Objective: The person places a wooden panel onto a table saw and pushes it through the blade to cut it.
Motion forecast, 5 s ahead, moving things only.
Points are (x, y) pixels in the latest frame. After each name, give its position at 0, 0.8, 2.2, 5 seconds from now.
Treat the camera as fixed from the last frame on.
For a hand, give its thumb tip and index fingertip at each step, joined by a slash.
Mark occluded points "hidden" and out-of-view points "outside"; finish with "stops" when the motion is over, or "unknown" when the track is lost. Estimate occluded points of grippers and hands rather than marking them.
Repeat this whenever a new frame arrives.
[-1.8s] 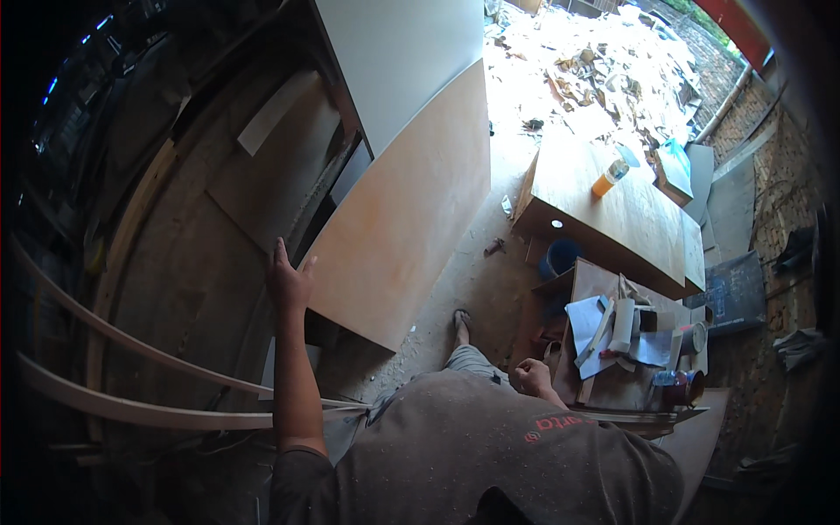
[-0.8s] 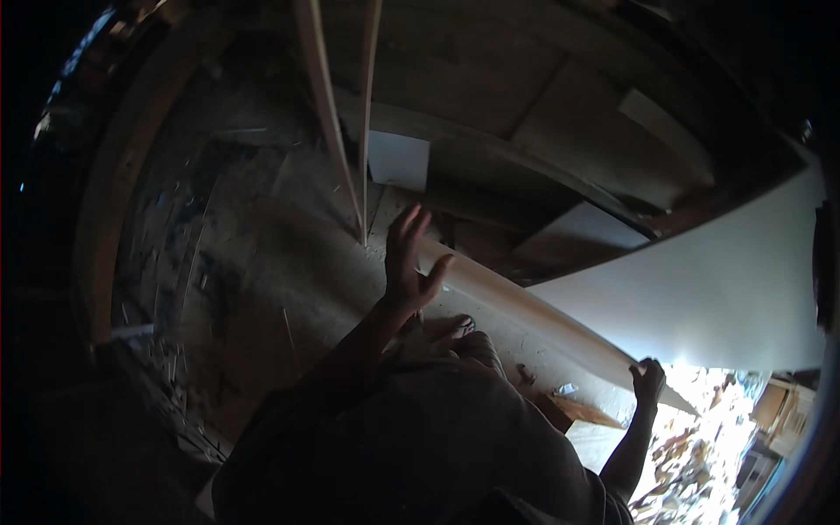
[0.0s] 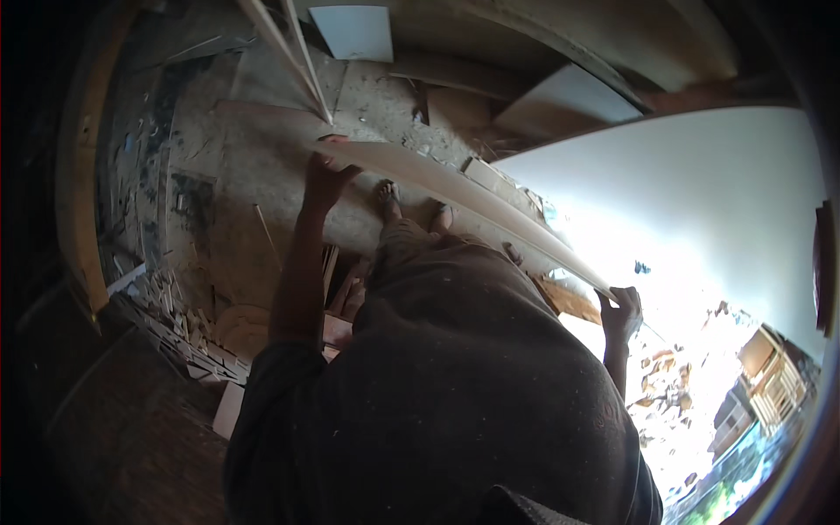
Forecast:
light brown plywood panel: (472, 203) (487, 209) (477, 179) (52, 255)
left hand: (364, 168)/(347, 142) (339, 241)/(327, 232) (384, 127)/(358, 117) (98, 252)/(108, 240)
right hand: (605, 293)/(614, 294) (604, 306)/(613, 305) (618, 259)/(627, 273) unknown

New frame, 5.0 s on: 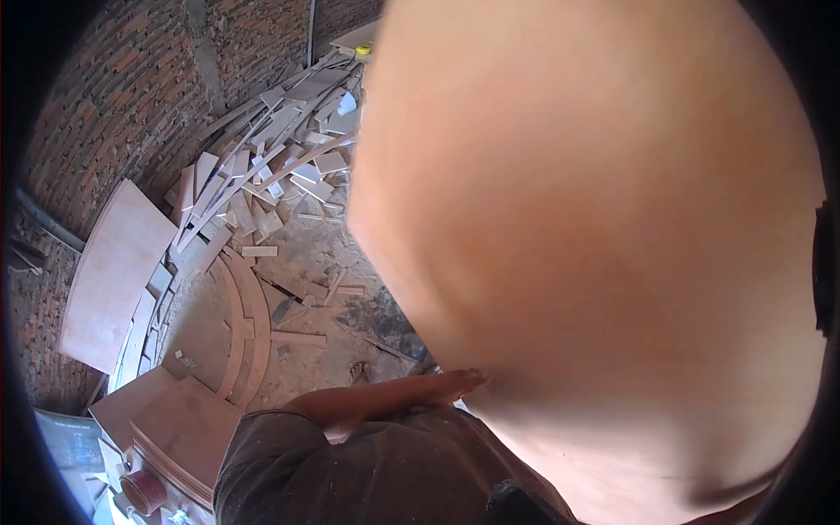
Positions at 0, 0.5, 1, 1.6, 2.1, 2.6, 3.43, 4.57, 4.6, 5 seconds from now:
light brown plywood panel: (591, 262) (629, 115) (619, 55) (548, 101) (558, 144) (514, 163) (480, 151) (495, 131) stops
left hand: (486, 386)/(483, 397) (563, 134)/(568, 149) (556, 64)/(566, 79) (511, 93)/(529, 98) (481, 172)/(514, 173) (445, 220)/(475, 223) (368, 193)/(369, 206) (386, 147)/(388, 158) (387, 147)/(389, 157) (392, 141)/(392, 152)

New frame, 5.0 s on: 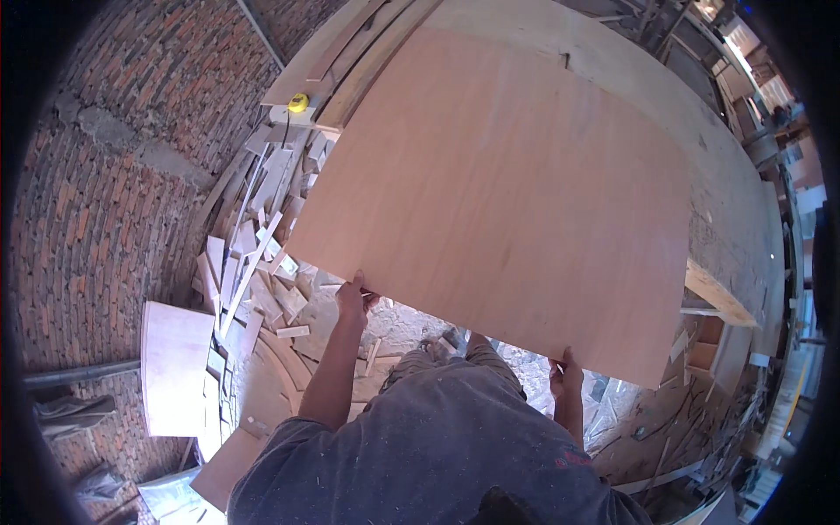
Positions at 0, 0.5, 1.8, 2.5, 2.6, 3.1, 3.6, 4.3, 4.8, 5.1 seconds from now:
light brown plywood panel: (512, 190) (502, 193) (511, 183) (512, 195) (508, 203) (527, 233) (574, 269) (595, 291) (585, 285) (573, 301)
left hand: (358, 270)/(365, 278) (358, 269)/(364, 277) (362, 260)/(368, 269) (363, 275)/(372, 284) (369, 297)/(377, 304) (301, 364)/(322, 364) (378, 379)/(380, 375) (473, 410)/(474, 409) (462, 395)/(456, 387) (468, 329)/(449, 309)
right hand: (572, 347)/(566, 347) (571, 348)/(567, 347) (569, 337)/(568, 334) (582, 345)/(575, 345) (590, 357)/(582, 358) (633, 391)/(625, 394) (647, 392)/(640, 396) (640, 421)/(620, 416) (593, 409)/(579, 404) (592, 411)/(578, 405)

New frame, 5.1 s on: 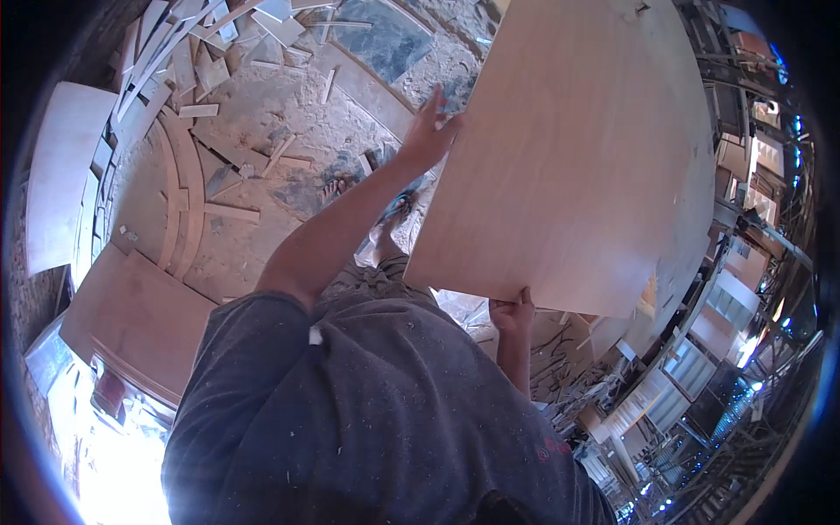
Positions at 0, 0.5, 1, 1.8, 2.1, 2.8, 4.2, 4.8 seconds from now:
light brown plywood panel: (577, 155) (576, 150) (584, 149) (582, 140) (580, 137) (583, 121) (570, 98) (540, 54)
left hand: (461, 117)/(439, 92) (462, 136)/(459, 117) (451, 182)/(447, 163) (445, 47)/(436, 38) (485, 26)/(475, 13) (497, 16)/(490, 28) (301, 118)/(327, 130) (266, 41)/(280, 53)
right hand: (529, 288)/(517, 275) (527, 288)/(513, 275) (529, 288)/(517, 277) (523, 286)/(512, 273) (521, 291)/(511, 279) (518, 299)/(509, 289) (543, 310)/(531, 294) (525, 262)/(517, 260)

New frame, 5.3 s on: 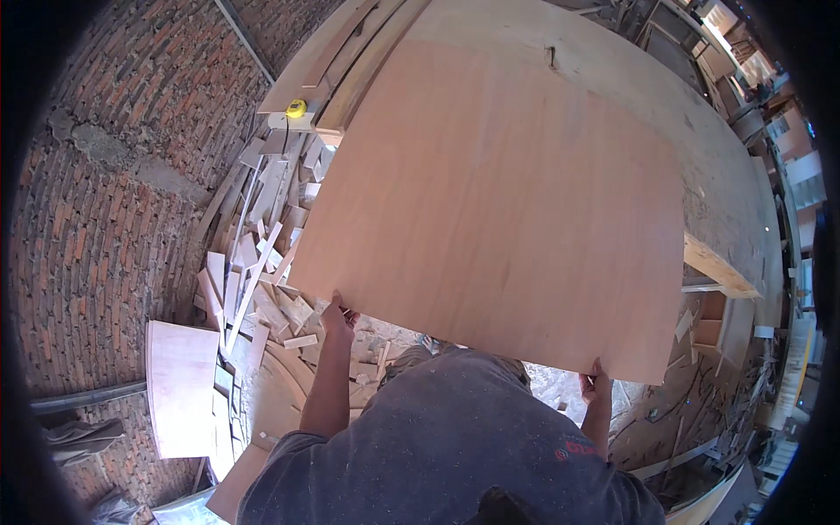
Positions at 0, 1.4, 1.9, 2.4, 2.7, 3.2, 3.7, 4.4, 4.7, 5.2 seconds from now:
light brown plywood panel: (505, 197) (529, 150) (543, 137) (556, 124) (561, 115) (566, 107) (561, 102) (534, 100) (544, 92) (548, 85)
left hand: (334, 290)/(344, 295) (343, 236)/(353, 240) (351, 207)/(360, 213) (361, 175)/(365, 180) (361, 164)/(367, 169) (434, 184)/(411, 156) (447, 199)/(443, 161) (441, 196)/(443, 161) (447, 186)/(448, 152) unknown
right hand: (599, 358)/(595, 360) (609, 306)/(604, 308) (612, 279)/(609, 282) (610, 248)/(609, 250) (608, 232)/(609, 234) (612, 251)/(621, 259) (597, 252)/(610, 231) (606, 246)/(612, 229) (610, 234)/(614, 217) (612, 205)/(615, 191)

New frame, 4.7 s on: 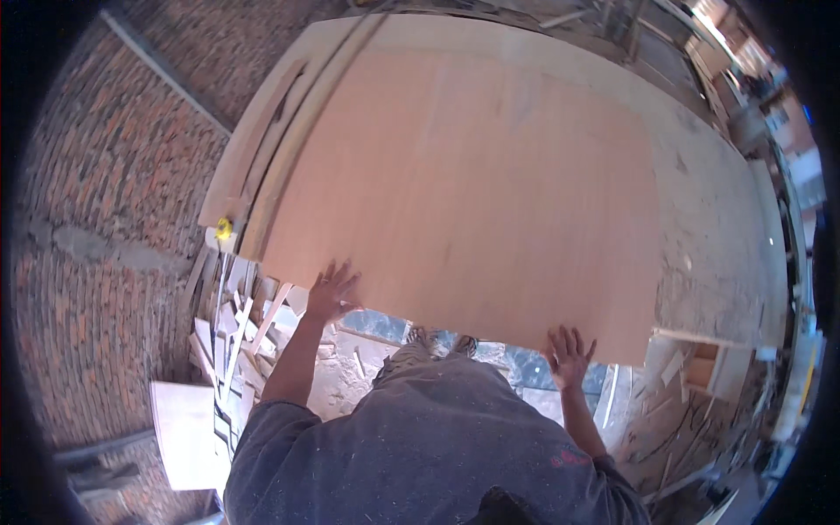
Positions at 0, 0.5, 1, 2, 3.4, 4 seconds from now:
light brown plywood panel: (472, 181) (483, 164) (482, 150) (475, 131) (483, 93) (491, 88)
right hand: (546, 352)/(554, 332) (555, 317)/(561, 299) (559, 293)/(566, 269) (546, 292)/(561, 266) (560, 224)/(568, 199) (562, 201)/(566, 178)

